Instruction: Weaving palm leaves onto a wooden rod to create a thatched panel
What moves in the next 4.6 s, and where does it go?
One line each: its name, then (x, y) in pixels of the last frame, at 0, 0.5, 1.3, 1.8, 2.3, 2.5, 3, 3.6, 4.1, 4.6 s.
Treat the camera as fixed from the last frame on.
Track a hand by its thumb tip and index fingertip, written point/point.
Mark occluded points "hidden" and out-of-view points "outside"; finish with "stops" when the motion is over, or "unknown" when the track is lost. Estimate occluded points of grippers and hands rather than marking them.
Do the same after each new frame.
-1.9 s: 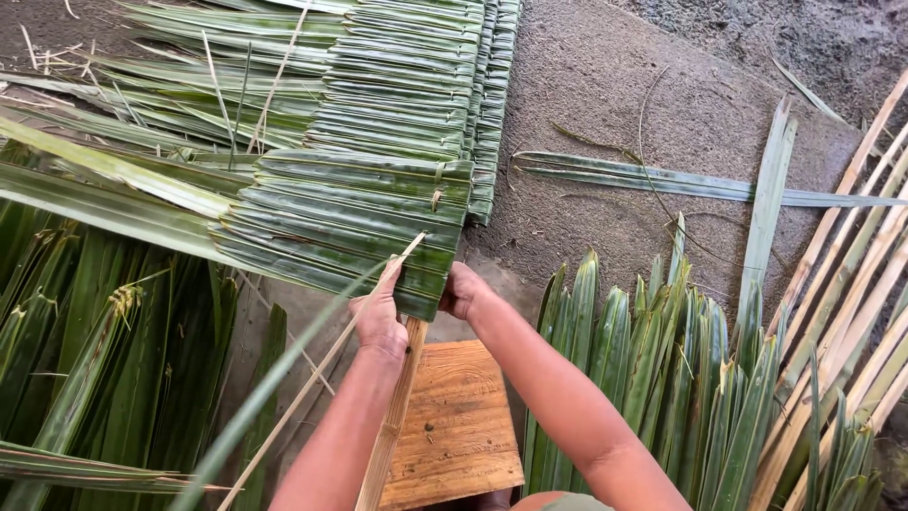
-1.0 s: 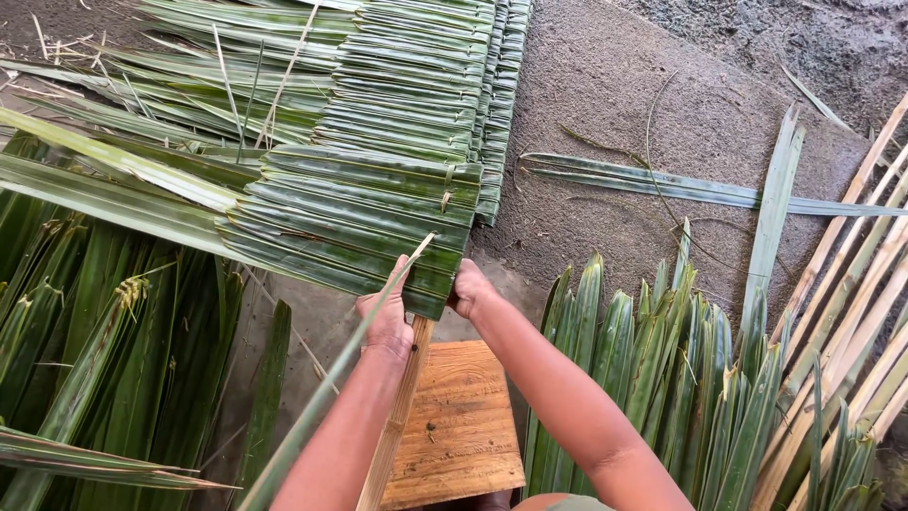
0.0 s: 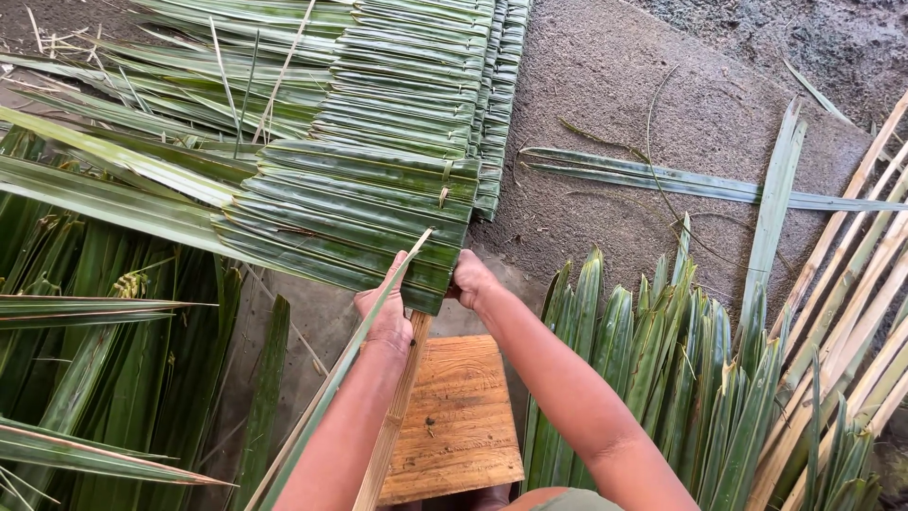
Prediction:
thatched palm panel on wooden rod: (359, 220) (361, 223) (365, 228) (363, 218) (362, 216) (359, 217) (356, 244) (338, 227) (359, 218) (352, 236)
long thin stitching strip: (333, 376) (333, 377) (338, 384) (378, 391) (458, 192) (437, 230) (430, 224) (485, 199) (465, 209) (418, 249)
left hand: (416, 250)/(403, 278) (418, 251)/(398, 260) (413, 244)/(394, 271) (409, 260)/(398, 273) (407, 257)/(402, 279) (412, 260)/(399, 272) (387, 241)/(378, 262) (377, 239)/(365, 251) (385, 248)/(380, 262) (424, 257)/(422, 270)
right hand: (434, 254)/(435, 264) (429, 254)/(434, 265) (444, 288)/(440, 288) (414, 297)/(410, 298) (734, 404)/(757, 394) (868, 333)/(843, 313) (231, 227)/(237, 212) (350, 227)/(353, 223) (397, 288)/(371, 261) (417, 309)/(409, 309)

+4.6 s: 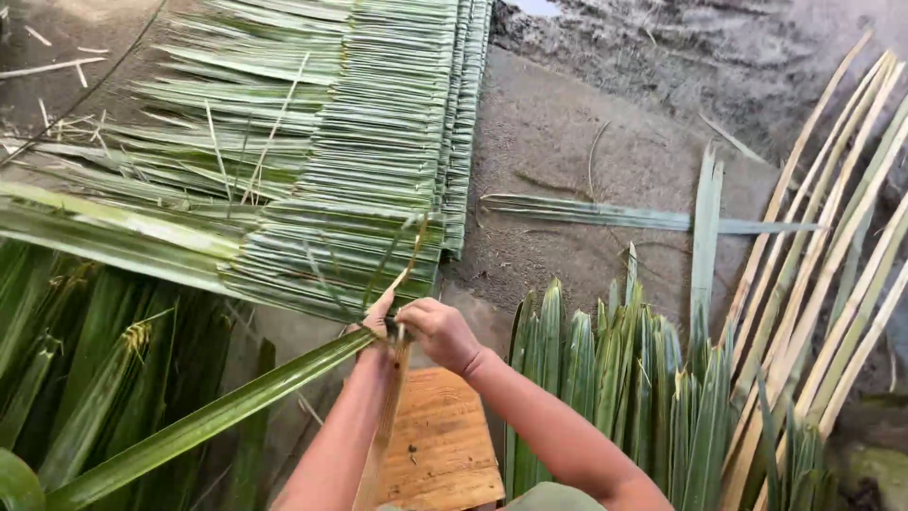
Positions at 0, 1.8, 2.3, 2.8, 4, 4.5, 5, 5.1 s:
thatched palm panel on wooden rod: (338, 260) (356, 245) (348, 244) (349, 237) stops
long thin stitching strip: (402, 270) (401, 304) (290, 302) (379, 401) stops
left hand: (406, 277)/(405, 291) (383, 303)/(386, 292) (391, 280)/(383, 284) (387, 387)/(373, 370) unknown
right hand: (403, 324)/(396, 324) (338, 349)/(361, 371) (337, 423)/(362, 467) (407, 416)/(388, 328) (575, 489)/(571, 474) (566, 501)/(568, 491) (576, 475)/(584, 460) (574, 470)/(591, 453)

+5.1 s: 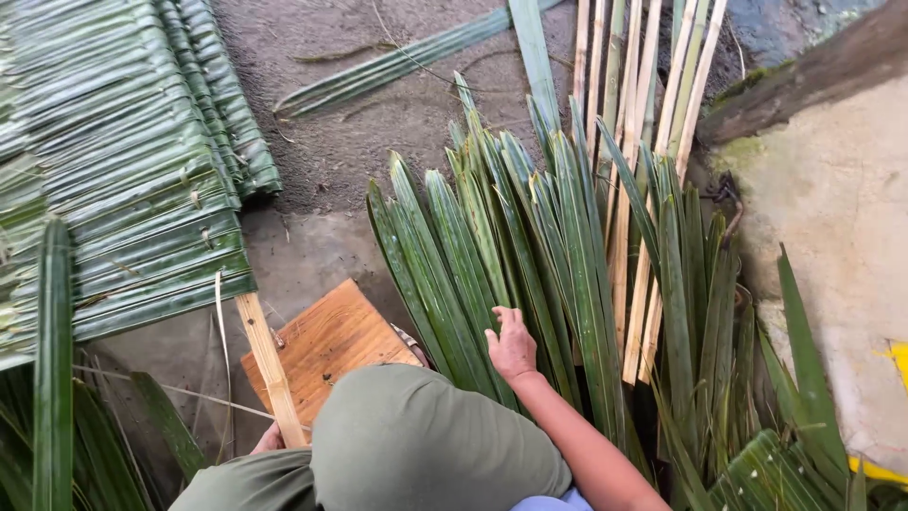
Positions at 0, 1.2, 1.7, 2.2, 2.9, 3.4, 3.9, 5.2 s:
pair of long green palm leaves: (465, 277) (465, 277) (462, 276) (483, 278) (471, 322) (295, 379) (270, 383) (262, 383)
right hand: (488, 331)/(494, 310) (482, 331)/(492, 307) (474, 330)/(492, 300) (489, 310)/(502, 286) (506, 317)/(490, 307) (332, 392)/(334, 363) (283, 371)/(282, 359) (272, 382)/(279, 369)

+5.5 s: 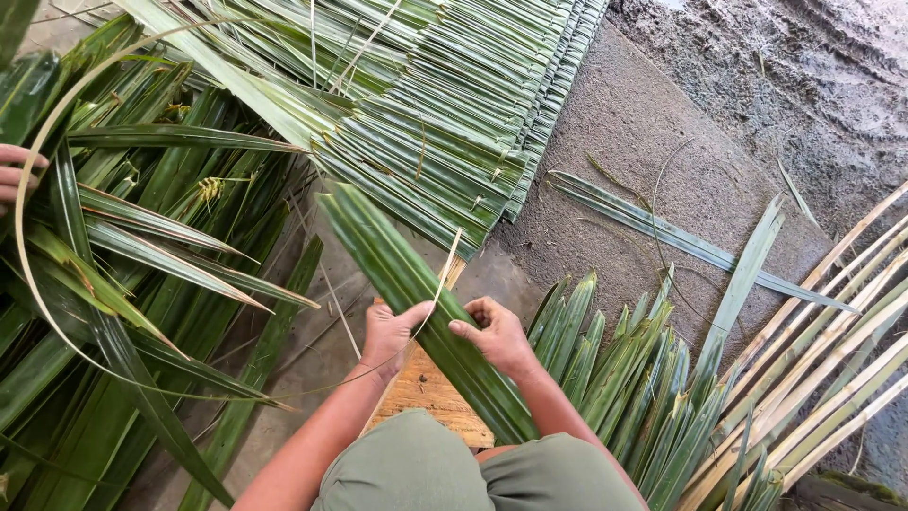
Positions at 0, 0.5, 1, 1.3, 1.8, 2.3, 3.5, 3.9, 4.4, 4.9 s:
thatched palm panel on wooden rod: (418, 170) (418, 170) (418, 170) (418, 170) (418, 170) (418, 170) (418, 170) (418, 170) (429, 183) (436, 191)
pair of long green palm leaves: (444, 326) (448, 292) (448, 290) (451, 291) (452, 288) (451, 288) (460, 300) (453, 294) (436, 285) (396, 252)
left hand: (433, 305)/(421, 297) (410, 255)/(397, 254) (406, 255)/(394, 256) (413, 255)/(400, 255) (439, 270)/(424, 270) (442, 269)/(426, 269) (439, 274)/(420, 273) (436, 273)/(418, 271) (437, 275)/(426, 277) (415, 250)/(409, 259)
right hand: (451, 328)/(459, 320) (463, 308)/(472, 297) (464, 304)/(466, 287) (464, 305)/(464, 279) (466, 304)/(464, 276) (466, 304)/(466, 276) (469, 320)/(487, 304) (458, 291)/(472, 299) (440, 275)/(451, 278) (457, 276)/(466, 273)

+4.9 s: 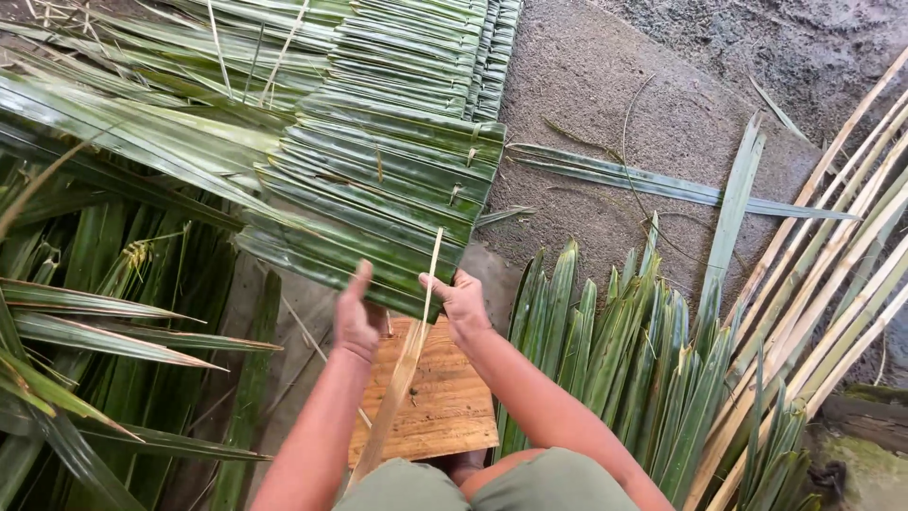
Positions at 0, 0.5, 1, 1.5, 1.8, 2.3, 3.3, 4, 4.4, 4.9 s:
thatched palm panel on wooden rod: (380, 192) (377, 202) (375, 200) (375, 183) (375, 183) (378, 169) (379, 174) (382, 165) (382, 168) (383, 177)
pair of long green palm leaves: (355, 263) (343, 254) (338, 257) (330, 259) (330, 262) (336, 252) (346, 230) (353, 213) (356, 214) (356, 222)
left hand: (371, 257)/(369, 267) (374, 255)/(373, 269) (397, 256)/(375, 260) (397, 262)/(376, 266) (393, 272)/(376, 279) (399, 235)/(383, 274) (395, 228)/(389, 243) (409, 210)/(404, 239) stops
right hand: (423, 274)/(433, 268) (419, 272)/(429, 269) (430, 261)/(432, 257) (436, 258)/(432, 263) (476, 256)/(457, 265) (427, 310)/(422, 315) (441, 265)/(433, 269) (449, 251)/(439, 264) (456, 242)/(439, 275) (451, 224)/(455, 229)

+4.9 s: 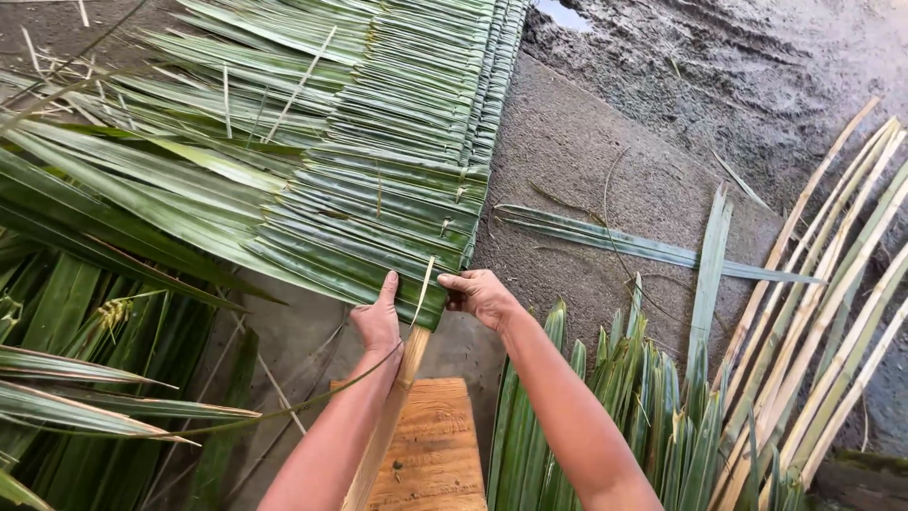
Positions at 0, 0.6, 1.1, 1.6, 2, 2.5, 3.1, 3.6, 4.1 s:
long thin stitching strip: (291, 410) (291, 410) (291, 410) (291, 410) (291, 410) (291, 410) (291, 410) (291, 410) (533, 287)
left hand: (398, 262)/(391, 297) (391, 287)/(383, 292) (412, 280)/(394, 292) (425, 278)/(406, 290) (425, 275)/(406, 292) (418, 284)/(399, 294) (413, 281)/(394, 302) (407, 283)/(387, 305) (408, 285)/(385, 303)
right hand: (440, 277)/(444, 282) (422, 298)/(426, 291) (422, 299)/(425, 293) (440, 286)/(445, 280) (438, 283)/(447, 277) (432, 291)/(445, 286) (378, 223)/(382, 216) (391, 179)/(390, 178) (436, 285)/(438, 286)

